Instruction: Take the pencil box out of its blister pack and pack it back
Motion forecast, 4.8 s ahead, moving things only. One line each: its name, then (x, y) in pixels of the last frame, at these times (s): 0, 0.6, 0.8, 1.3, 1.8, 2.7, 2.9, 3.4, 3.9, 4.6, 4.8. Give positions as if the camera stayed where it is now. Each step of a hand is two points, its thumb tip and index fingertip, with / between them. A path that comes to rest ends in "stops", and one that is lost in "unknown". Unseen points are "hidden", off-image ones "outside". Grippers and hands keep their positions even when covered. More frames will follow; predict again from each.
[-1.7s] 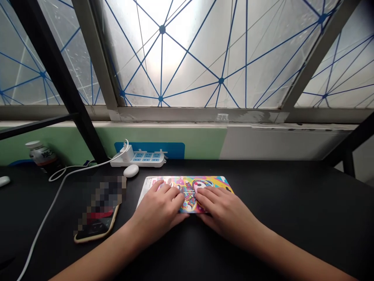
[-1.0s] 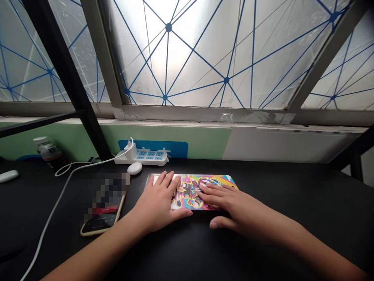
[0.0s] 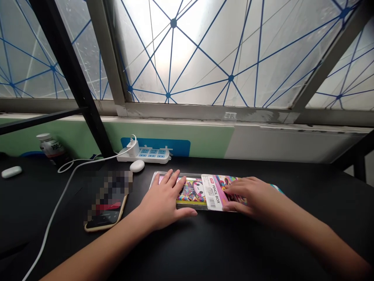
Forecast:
colorful printed backing card: (235, 193) (255, 196) (285, 204) (218, 258) (202, 226) (199, 217) (199, 215) (196, 218) stops
clear plastic blister tray: (192, 192) (188, 188) (188, 189) (194, 186) stops
green cartoon pencil box: (188, 191) (185, 188) (187, 187) (191, 183) stops
left hand: (197, 213)/(186, 179) (187, 195)/(181, 175) (185, 193)/(180, 174) (181, 187)/(182, 175) (182, 187)/(183, 176) (186, 199)/(183, 175) (187, 198)/(183, 175) (183, 190)/(182, 175) (184, 190)/(183, 175) (174, 179)/(173, 166) (177, 183)/(174, 166)

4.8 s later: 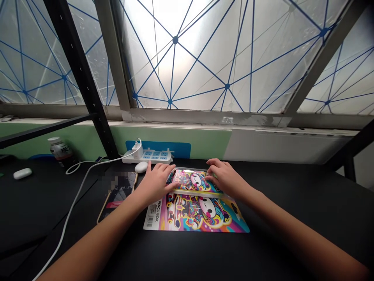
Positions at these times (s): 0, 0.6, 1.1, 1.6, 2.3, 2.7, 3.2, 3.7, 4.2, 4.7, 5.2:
green cartoon pencil box: (192, 181) (198, 179) (199, 220) (206, 228) (205, 220) (209, 222) (207, 219) (201, 216) (199, 212) (200, 215) (204, 214)
left hand: (179, 182)/(176, 166) (181, 183)/(181, 174) (171, 234)/(178, 214) (166, 241)/(163, 193) (172, 236)/(166, 207) (174, 233)/(174, 213) (172, 223)/(168, 196) (176, 239)/(165, 188) (177, 231)/(173, 200) (171, 227)/(165, 192) (165, 218)/(165, 191)
right hand: (206, 176)/(209, 177) (226, 189)/(221, 175) (236, 242)/(229, 228) (239, 225)/(229, 212) (249, 255)/(232, 207) (245, 221)/(235, 207) (234, 210)/(235, 213) (196, 208)/(199, 206) (194, 197)/(196, 194) outside/(222, 250) (246, 252)/(233, 205)

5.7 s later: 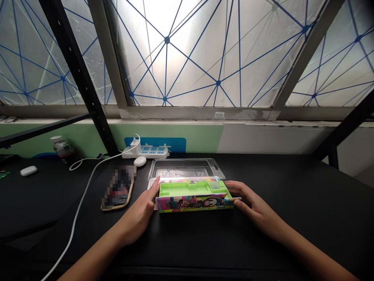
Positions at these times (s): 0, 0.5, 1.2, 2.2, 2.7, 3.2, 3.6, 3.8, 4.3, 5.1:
colorful printed backing card: (186, 180) (186, 180) (186, 180) (190, 190) (190, 189) (189, 187) (198, 195) (199, 200) (206, 206) (232, 181)
clear plastic blister tray: (185, 169) (185, 169) (185, 169) (186, 168) (179, 166) (178, 164) (179, 164) (178, 166) (178, 170) (177, 172)
green cartoon pencil box: (195, 195) (196, 195) (185, 163) (184, 168) (176, 170) (176, 168) (176, 169) (174, 169) (176, 173) (175, 175)
left hand: (154, 201)/(160, 179) (166, 214)/(156, 174) (169, 167)/(163, 153) (190, 167)/(184, 158) (181, 172)/(176, 161) (181, 170)/(175, 160) (181, 170)/(175, 160) (180, 171)/(174, 161) (182, 175)/(178, 164) (182, 177)/(181, 165)
right hand: (234, 200)/(225, 184) (228, 207)/(226, 185) (209, 172)/(209, 162) (196, 233)/(180, 191) (197, 216)/(189, 196) (201, 225)/(189, 189) (199, 201)/(198, 188) (198, 197)/(202, 190) (208, 188)/(213, 189) (218, 169)/(220, 173)

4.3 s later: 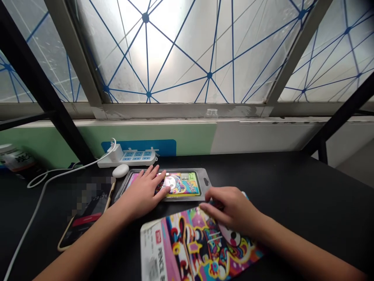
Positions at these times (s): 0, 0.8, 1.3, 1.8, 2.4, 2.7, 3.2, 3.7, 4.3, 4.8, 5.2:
colorful printed backing card: (202, 240) (230, 194) (239, 191) (249, 189) (239, 198) (241, 197) (239, 191) (202, 190) (198, 190) (187, 183) (172, 192)
clear plastic blister tray: (164, 185) (163, 188) (163, 188) (164, 189) (172, 193) (181, 192) (185, 189) hidden hidden hidden (169, 187)
green cartoon pencil box: (163, 185) (162, 187) (162, 187) (162, 187) (169, 193) (178, 192) (184, 189) hidden hidden hidden (176, 187)
left hand: (170, 187)/(166, 172) (171, 190)/(170, 173) (171, 190)/(170, 173) (170, 190)/(170, 174) (180, 195)/(179, 178) (176, 181)/(180, 177) (156, 167)/(165, 166) (153, 168)/(164, 164) (166, 181)/(162, 168) (169, 180)/(164, 168) (183, 200)/(174, 190)
right hand: (202, 205)/(208, 204) (213, 177)/(215, 180) (213, 176)/(214, 178) (221, 174)/(224, 176) (209, 178)/(215, 183) (212, 177)/(217, 181) (219, 179)/(220, 175) (176, 180)/(180, 171) (203, 175)/(206, 175) (206, 175)/(216, 171) (198, 195)/(194, 191)

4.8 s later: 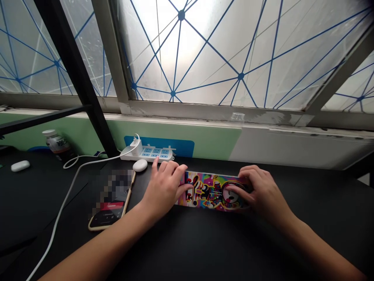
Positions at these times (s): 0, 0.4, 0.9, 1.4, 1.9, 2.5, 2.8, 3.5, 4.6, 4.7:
colorful printed backing card: (209, 191) (193, 197) (198, 201) (202, 189) (196, 186) (205, 192) stops
clear plastic blister tray: hidden (195, 190) (198, 195) (203, 194) (199, 196) hidden hidden hidden hidden hidden
green cartoon pencil box: hidden (196, 192) (198, 195) (203, 196) (200, 196) hidden hidden hidden hidden hidden
left hand: (189, 184)/(185, 171) (203, 207)/(194, 195) (195, 209)/(191, 180) (200, 211)/(204, 178) (194, 200)/(195, 190) (203, 213)/(194, 179) (203, 212)/(192, 177) (204, 215)/(193, 180) (190, 215)/(192, 179) (187, 213)/(190, 177)
right hand: (229, 186)/(240, 183) (219, 205)/(216, 200) (214, 215)/(206, 198) (221, 201)/(223, 173) (223, 203)/(218, 195) (210, 222)/(199, 194) (214, 233)/(203, 194) (212, 223)/(206, 195) (188, 224)/(180, 195) (183, 224)/(176, 194)

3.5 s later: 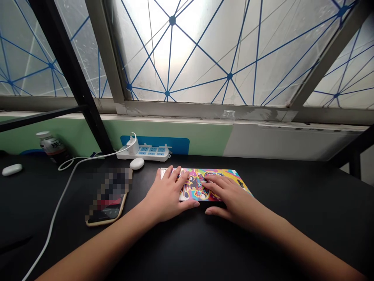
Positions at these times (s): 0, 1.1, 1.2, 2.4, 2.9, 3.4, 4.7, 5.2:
colorful printed backing card: (203, 185) (203, 185) (201, 184) (203, 183) (205, 180) (214, 181) (231, 179) (253, 184)
clear plastic blister tray: hidden hidden hidden hidden (156, 174) hidden (185, 177) (183, 177)
left hand: (199, 204)/(189, 173) (186, 205)/(188, 172) (183, 204)/(186, 171) (182, 204)/(185, 168) (188, 201)/(187, 166) (185, 197)/(185, 168) (184, 192)/(184, 170) (185, 185)/(185, 171)
right hand: (207, 211)/(201, 186) (184, 214)/(176, 187) (180, 215)/(173, 187) (201, 207)/(195, 185) (186, 208)/(178, 180) (197, 202)/(187, 179) (219, 193)/(210, 177) (238, 187)/(222, 177)

